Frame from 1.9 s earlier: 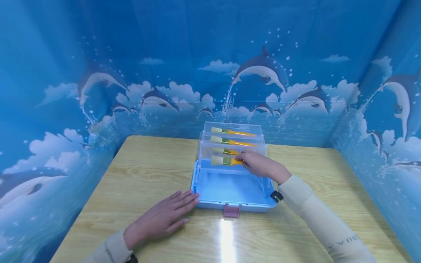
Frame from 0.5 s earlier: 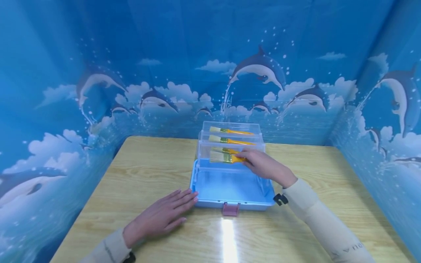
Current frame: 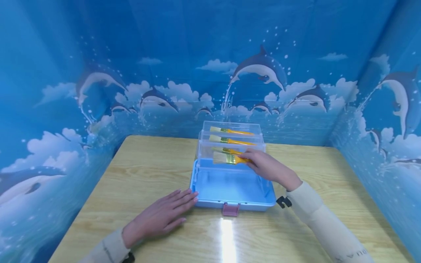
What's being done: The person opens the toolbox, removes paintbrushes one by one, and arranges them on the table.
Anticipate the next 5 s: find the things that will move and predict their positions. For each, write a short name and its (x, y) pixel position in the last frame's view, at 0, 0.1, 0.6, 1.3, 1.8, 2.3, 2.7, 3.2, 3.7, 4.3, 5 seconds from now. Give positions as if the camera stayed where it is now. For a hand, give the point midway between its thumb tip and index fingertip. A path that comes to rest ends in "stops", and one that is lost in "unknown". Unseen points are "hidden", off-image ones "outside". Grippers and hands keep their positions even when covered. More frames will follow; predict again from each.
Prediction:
wide paintbrush with orange handle: (238, 159) (239, 159) (244, 158) (250, 158) (257, 160) (261, 158) (264, 157) (271, 154) (278, 154) (281, 156) (281, 162)
right hand: (240, 162) (240, 162) (247, 161) (254, 162) (260, 163) (264, 162) (266, 161) (273, 159) (278, 159) (281, 161) (282, 166)

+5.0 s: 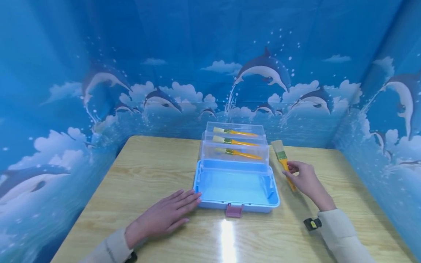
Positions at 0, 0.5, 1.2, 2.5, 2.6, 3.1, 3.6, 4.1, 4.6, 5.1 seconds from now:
wide paintbrush with orange handle: (284, 164) (283, 167) (280, 169) (279, 172) stops
right hand: (285, 167) (285, 171) (281, 175) (280, 177) (280, 178) (280, 180) (280, 180) (281, 179) (281, 179) (284, 177)

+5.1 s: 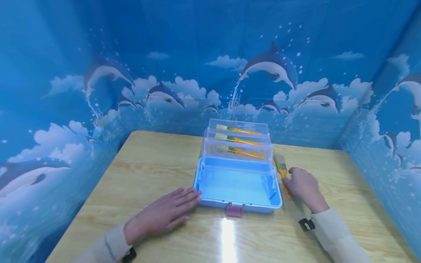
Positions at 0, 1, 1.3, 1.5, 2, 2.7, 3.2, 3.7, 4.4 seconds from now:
right hand: (288, 177) (267, 174) (253, 174) (248, 169) (244, 156) (239, 157) (240, 160) stops

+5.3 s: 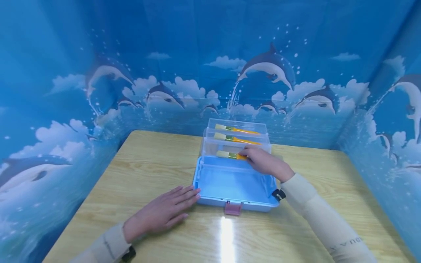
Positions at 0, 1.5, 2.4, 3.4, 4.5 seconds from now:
medium paintbrush with orange handle: (241, 156) (246, 156) (253, 155) (263, 157) (285, 166)
right hand: (241, 159) (248, 158) (255, 159) (265, 159) (286, 169)

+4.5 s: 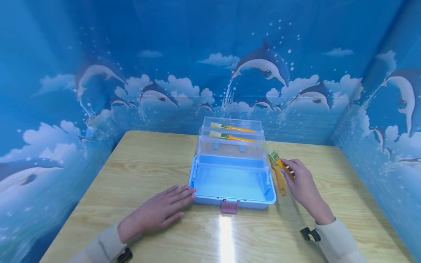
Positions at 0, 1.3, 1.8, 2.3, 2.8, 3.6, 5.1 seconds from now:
medium paintbrush with orange handle: (280, 163) (293, 172) (295, 175) (295, 173) (293, 172) (294, 172) hidden
right hand: (281, 166) (294, 176) (297, 180) (296, 177) (295, 176) (295, 176) (256, 133)

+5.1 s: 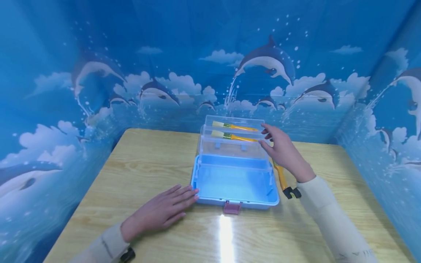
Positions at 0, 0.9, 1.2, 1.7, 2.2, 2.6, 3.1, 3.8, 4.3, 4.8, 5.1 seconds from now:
paintbrush with orange handle, pale bristles: (235, 137) (235, 137) (235, 136) (236, 135) (236, 134) (235, 133) (236, 133) (242, 134) (251, 137) (263, 142) (266, 147)
right hand: (260, 134) (238, 136) (237, 137) (237, 137) (237, 135) (236, 134) (237, 135) (243, 136) (251, 139) (264, 144) (268, 149)

